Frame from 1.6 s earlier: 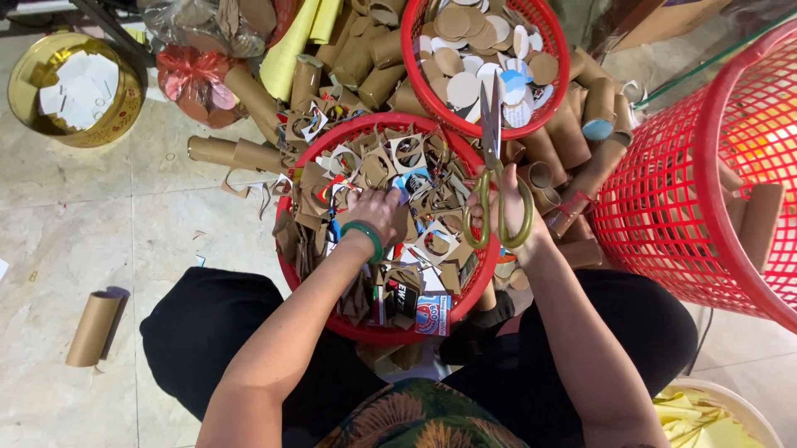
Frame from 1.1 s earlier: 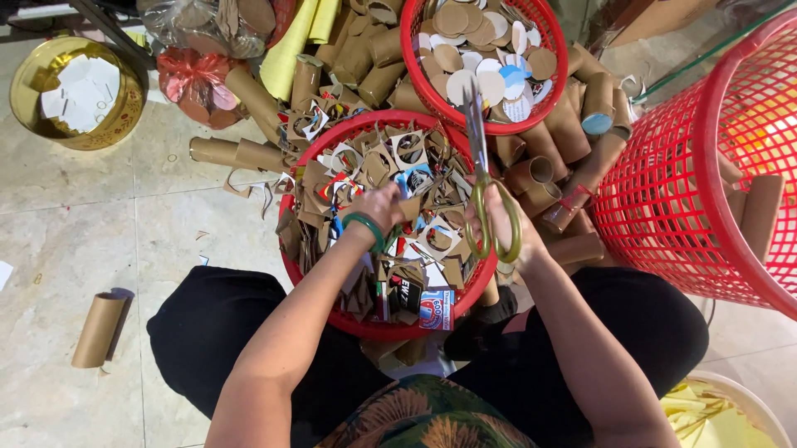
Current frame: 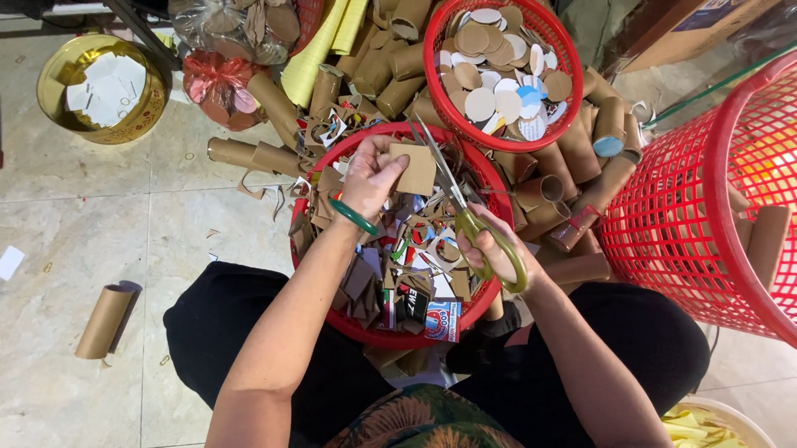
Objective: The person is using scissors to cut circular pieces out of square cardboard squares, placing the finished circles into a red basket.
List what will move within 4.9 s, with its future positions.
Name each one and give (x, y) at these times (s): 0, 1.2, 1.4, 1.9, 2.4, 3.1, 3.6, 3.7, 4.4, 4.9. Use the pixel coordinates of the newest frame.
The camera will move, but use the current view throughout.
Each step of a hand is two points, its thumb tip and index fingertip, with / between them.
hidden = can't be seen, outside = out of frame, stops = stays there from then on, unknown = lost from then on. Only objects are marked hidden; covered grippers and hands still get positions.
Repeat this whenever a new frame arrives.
left hand: (406, 160)/(403, 148) (411, 162)/(408, 148) (410, 158)/(397, 142) (419, 169)/(417, 152) (422, 171)/(416, 151) (420, 173)/(413, 154) (418, 166)/(414, 150) (423, 170)/(419, 153) (427, 180)/(428, 165) (418, 170)/(420, 156)

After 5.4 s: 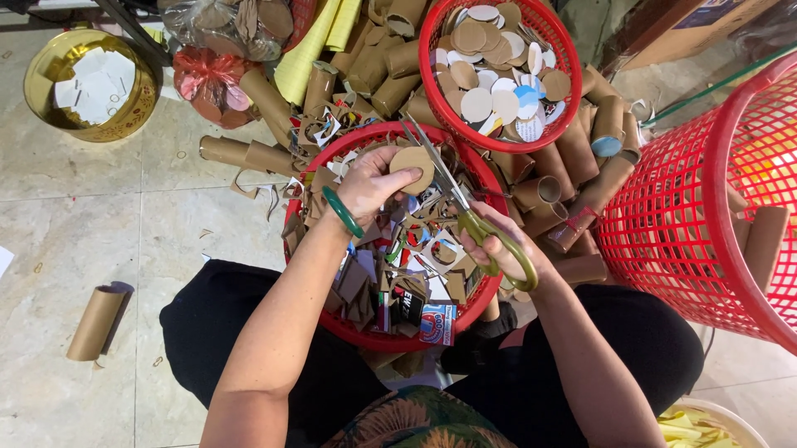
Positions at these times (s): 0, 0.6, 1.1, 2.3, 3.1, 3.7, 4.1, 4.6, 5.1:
gold-handled scissors: (468, 213) (468, 212) (473, 212) (492, 191) (468, 207) (466, 206) (468, 204) (471, 197) (471, 204)
brown cardboard piece: (412, 169) (412, 168) (400, 149) hidden hidden hidden hidden hidden hidden
brown cardboard piece with white back: hidden hidden hidden (406, 184) (430, 142) (428, 150) stops
left hand: (417, 172)/(420, 160) (413, 173)/(416, 156) (397, 153)/(398, 141) (396, 189)/(390, 158) (433, 177)/(431, 155) (434, 175)/(422, 157) (431, 175)/(414, 144) (413, 162)/(409, 146) (414, 162)/(416, 142)
right hand: (493, 242)/(452, 213) (494, 235)/(449, 211) (495, 237)/(457, 207) (503, 193)/(476, 190) (485, 228)/(468, 199) (480, 229)/(452, 204) (482, 226)/(453, 202) (477, 211)/(454, 199) (493, 233)/(458, 195)

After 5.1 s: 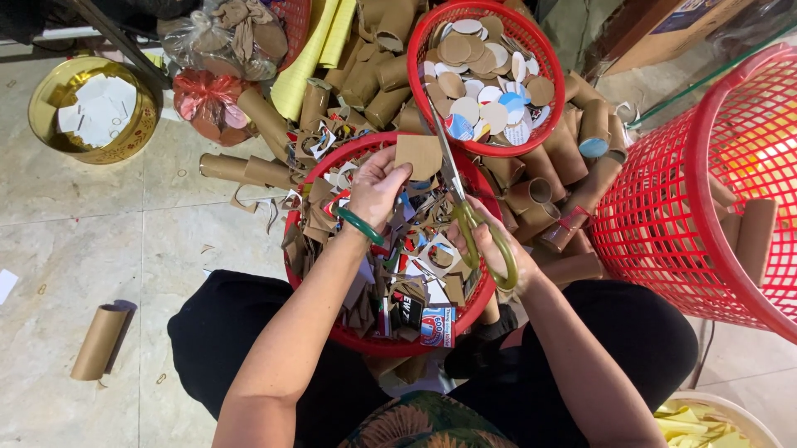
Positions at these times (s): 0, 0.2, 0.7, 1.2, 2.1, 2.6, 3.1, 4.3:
left hand: (408, 166)/(410, 147) (406, 166)/(409, 145) (409, 166)/(406, 142) (397, 155)/(398, 138) (419, 170)/(417, 151) (422, 175)/(423, 155) (413, 167)/(410, 147) (418, 171)/(419, 158)
right hand: (484, 230)/(451, 196) (478, 229)/(451, 197) (488, 228)/(451, 197) (492, 232)/(448, 208) (481, 234)/(451, 197) (491, 235)/(449, 203) (494, 232)/(451, 209) (496, 235)/(449, 212)

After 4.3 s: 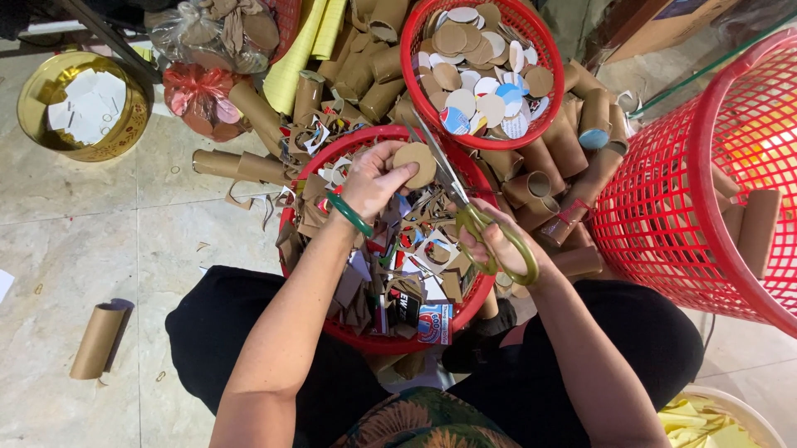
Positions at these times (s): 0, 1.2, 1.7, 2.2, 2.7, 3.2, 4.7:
gold-handled scissors: (468, 207) (469, 211) (498, 170) (485, 178) (494, 172) (485, 166) (472, 187)
brown cardboard piece with white back: (413, 164) (399, 135) hidden hidden hidden hidden hidden
brown cardboard piece with white edge: hidden hidden hidden hidden (411, 176) (423, 156) (421, 158)
left hand: (415, 166)/(416, 152) (386, 139)/(380, 135) (378, 186)/(373, 161) (401, 196)/(394, 184) (406, 166)/(398, 146) (418, 148)/(419, 143) (421, 158)/(424, 146)
right hand: (494, 230)/(447, 207) (483, 239)/(458, 205) (518, 169)/(484, 168) (493, 180)/(467, 183) (511, 170)/(473, 177) (507, 155)/(461, 172) (465, 184)/(455, 191)

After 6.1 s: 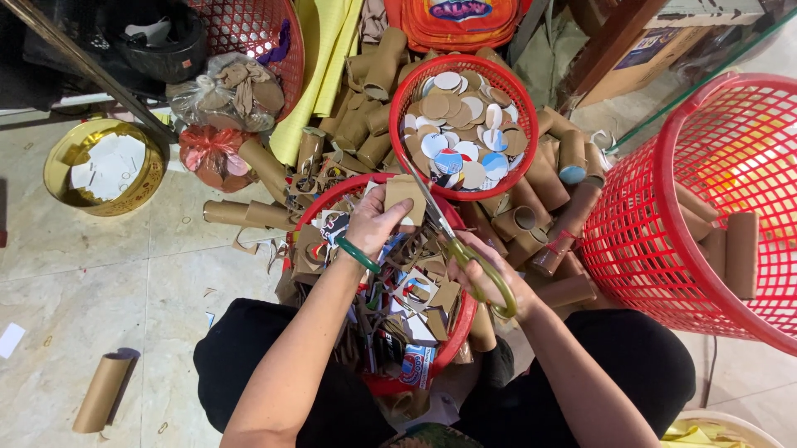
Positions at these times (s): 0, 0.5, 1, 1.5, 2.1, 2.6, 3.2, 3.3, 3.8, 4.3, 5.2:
gold-handled scissors: (453, 243) (460, 241) (462, 240) (459, 239) (459, 243) (477, 216) (455, 244) (454, 244) (454, 241) (452, 236) (461, 240)
left hand: (407, 202)/(408, 190) (409, 199)/(402, 187) (415, 206)/(409, 190) (409, 204)/(404, 186) (412, 200)/(405, 189) (402, 190)/(403, 178) (406, 189)/(400, 181) (400, 186)/(395, 178) (416, 206)/(416, 198) (410, 203)/(412, 193) (402, 195)/(398, 183)
right hand: (470, 267)/(441, 238) (477, 260)/(444, 239) (490, 260)/(446, 240) (483, 257)/(455, 231) (477, 260)/(443, 238) (503, 229)/(460, 211) (468, 258)/(440, 238) (465, 257)/(437, 238) (467, 255)/(444, 234) (471, 257)/(444, 228) (478, 256)/(444, 238)

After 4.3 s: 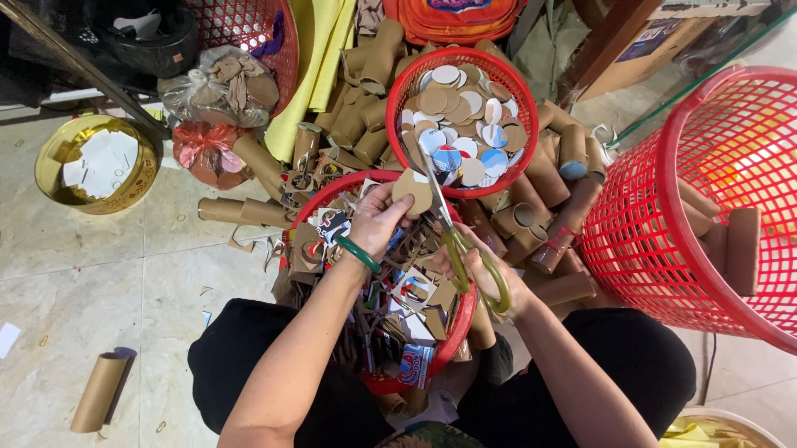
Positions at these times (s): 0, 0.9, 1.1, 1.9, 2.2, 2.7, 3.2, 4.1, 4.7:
gold-handled scissors: (451, 231) (459, 235) (458, 237) (457, 231) (457, 232) (457, 233) (453, 237) (468, 195) (467, 219)
brown cardboard piece with white edge: (412, 193) (409, 192) (409, 197) (413, 196) (405, 192) (404, 192) (391, 167) hidden hidden
left hand: (408, 199)/(410, 188) (401, 190)/(396, 178) (401, 192)/(399, 180) (408, 197)/(405, 188) (398, 190)/(392, 181) (393, 187)/(392, 181) (379, 180)/(374, 175) (399, 230)/(404, 226) (418, 287)/(454, 271)
right hand: (471, 252)/(443, 224) (477, 251)/(443, 234) (482, 254)/(447, 233) (477, 244)/(457, 219) (467, 246)/(440, 234) (467, 243)/(440, 235) (455, 250)/(438, 240) (463, 199)/(456, 196) (463, 227)/(456, 221)

